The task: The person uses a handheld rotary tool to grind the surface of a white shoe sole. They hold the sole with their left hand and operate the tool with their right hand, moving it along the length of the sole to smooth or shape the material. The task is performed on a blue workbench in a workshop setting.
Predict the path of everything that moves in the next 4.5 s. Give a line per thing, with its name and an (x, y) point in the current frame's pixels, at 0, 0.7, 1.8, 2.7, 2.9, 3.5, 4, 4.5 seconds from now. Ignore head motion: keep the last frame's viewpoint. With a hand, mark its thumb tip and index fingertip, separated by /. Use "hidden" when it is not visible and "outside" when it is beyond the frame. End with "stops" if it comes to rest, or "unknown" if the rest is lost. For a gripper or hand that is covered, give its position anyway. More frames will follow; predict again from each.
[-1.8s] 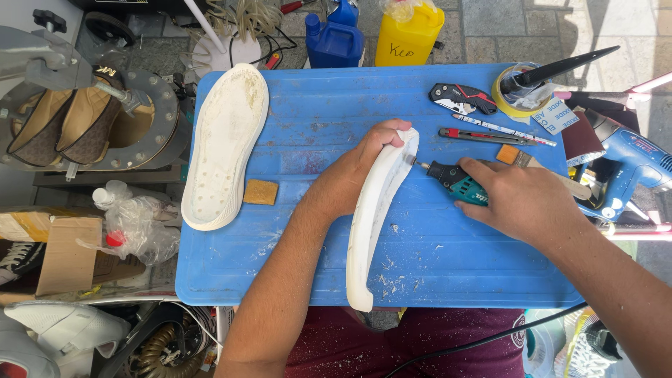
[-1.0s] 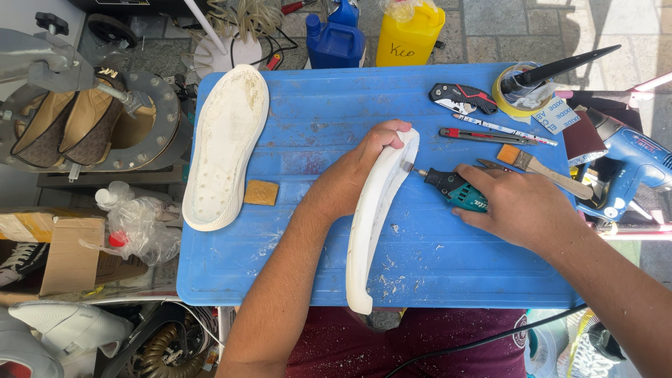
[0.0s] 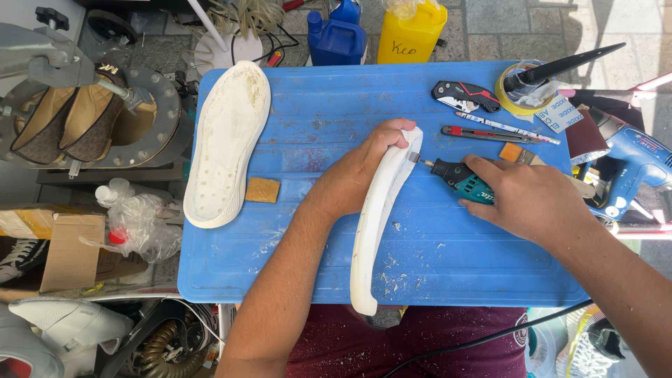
white shoe sole: (375, 213) (376, 213) (377, 150) (375, 155) (375, 158) (365, 196) (378, 216) (374, 215)
teal and black rotary tool: (474, 187) (470, 195) (479, 192) (474, 198) (472, 203) (503, 199) (489, 206) (473, 189)
left hand: (399, 179)/(403, 141) (400, 180)/(402, 142) (385, 198)/(404, 146) (383, 201)/(402, 156) (386, 204)/(407, 150) (394, 162)/(410, 145) (398, 171)/(402, 147) (390, 173)/(414, 134)
right hand: (465, 210)/(471, 162) (461, 218)/(465, 167) (471, 214)/(468, 163) (466, 221)/(465, 170) (465, 226)/(463, 175) (475, 222)/(495, 172) (471, 227)/(478, 174) (464, 211)/(467, 164)

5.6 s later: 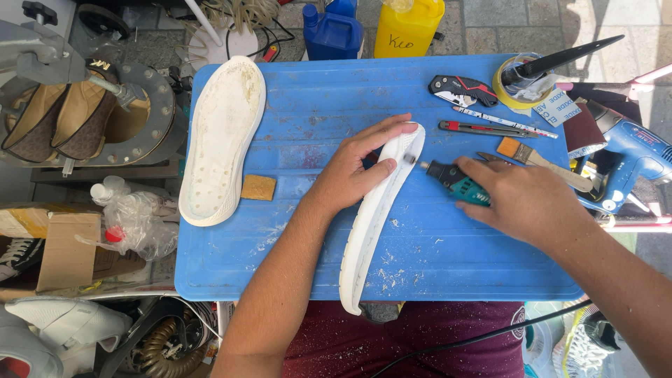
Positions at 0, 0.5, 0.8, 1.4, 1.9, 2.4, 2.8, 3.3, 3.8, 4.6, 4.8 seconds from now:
white shoe sole: (374, 210) (373, 212) (374, 212) (370, 212) (370, 212) (377, 217) (377, 226) (376, 226) stops
teal and black rotary tool: (469, 189) (464, 197) (476, 176) (460, 208) (453, 222) (465, 215) (474, 203) (459, 221) (457, 230) (461, 237) (463, 231)
left hand: (393, 166)/(414, 126) (390, 166)/(411, 125) (392, 167)/(413, 124) (388, 166)/(406, 125) (388, 164)/(405, 121) (391, 178)/(393, 124) (396, 181)/(393, 122) (394, 179)/(393, 122) (393, 179)/(390, 122) (387, 179)/(396, 122) (385, 180)/(406, 120)
right hand: (461, 209)/(461, 157) (460, 217)/(455, 166) (470, 202)/(474, 153) (453, 229)/(448, 178) (443, 243)/(440, 192) (453, 238)/(452, 187) (463, 223)/(461, 170) (446, 244)/(440, 193) (447, 250)/(437, 199) (446, 257)/(435, 206) (449, 251)/(440, 201)

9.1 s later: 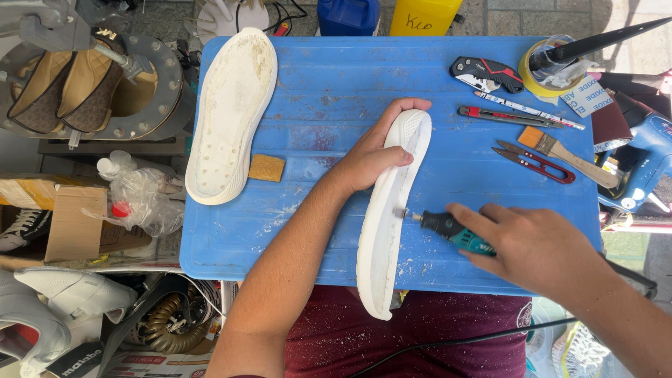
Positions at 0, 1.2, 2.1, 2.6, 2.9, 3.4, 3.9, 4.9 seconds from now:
white shoe sole: (386, 210) (395, 199) (389, 200) (394, 200) (395, 199) (395, 199) (395, 199) (380, 167)
teal and black rotary tool: (471, 240) (489, 207) (476, 241) (477, 244) (477, 255) (476, 265) (475, 277) (521, 202)
left hand: (405, 164)/(425, 106) (412, 142)/(408, 95) (412, 143)/(409, 95) (411, 143)/(411, 97) (410, 143)/(413, 95) (410, 143)/(411, 96) (409, 139)/(410, 95) (368, 110)/(382, 87)
right hand: (467, 261)/(449, 209) (477, 229)/(472, 175) (470, 263)/(447, 211) (476, 264)/(453, 213) (480, 275)/(452, 225) (480, 286)/(451, 235) (483, 299)/(449, 248) (501, 207)/(496, 166)

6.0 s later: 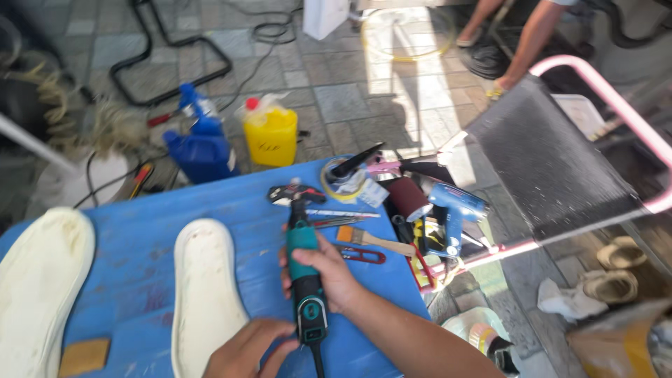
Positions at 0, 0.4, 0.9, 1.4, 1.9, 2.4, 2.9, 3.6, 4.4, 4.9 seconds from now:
white shoe sole: (208, 305) (208, 305) (208, 305) (208, 305) (239, 263) (235, 269) (235, 270) (233, 264) stops
teal and black rotary tool: (304, 269) (321, 263) (321, 255) stops
left hand: (293, 347)/(284, 329) (255, 304)/(252, 292) (173, 234)/(183, 239) (219, 247)/(211, 230) (216, 249)/(207, 226) (217, 252)/(212, 227) (219, 252)/(208, 229) (209, 257)/(198, 232) unknown
right hand: (298, 252)/(285, 227) (309, 252)/(301, 224) (311, 244)/(305, 220) stops

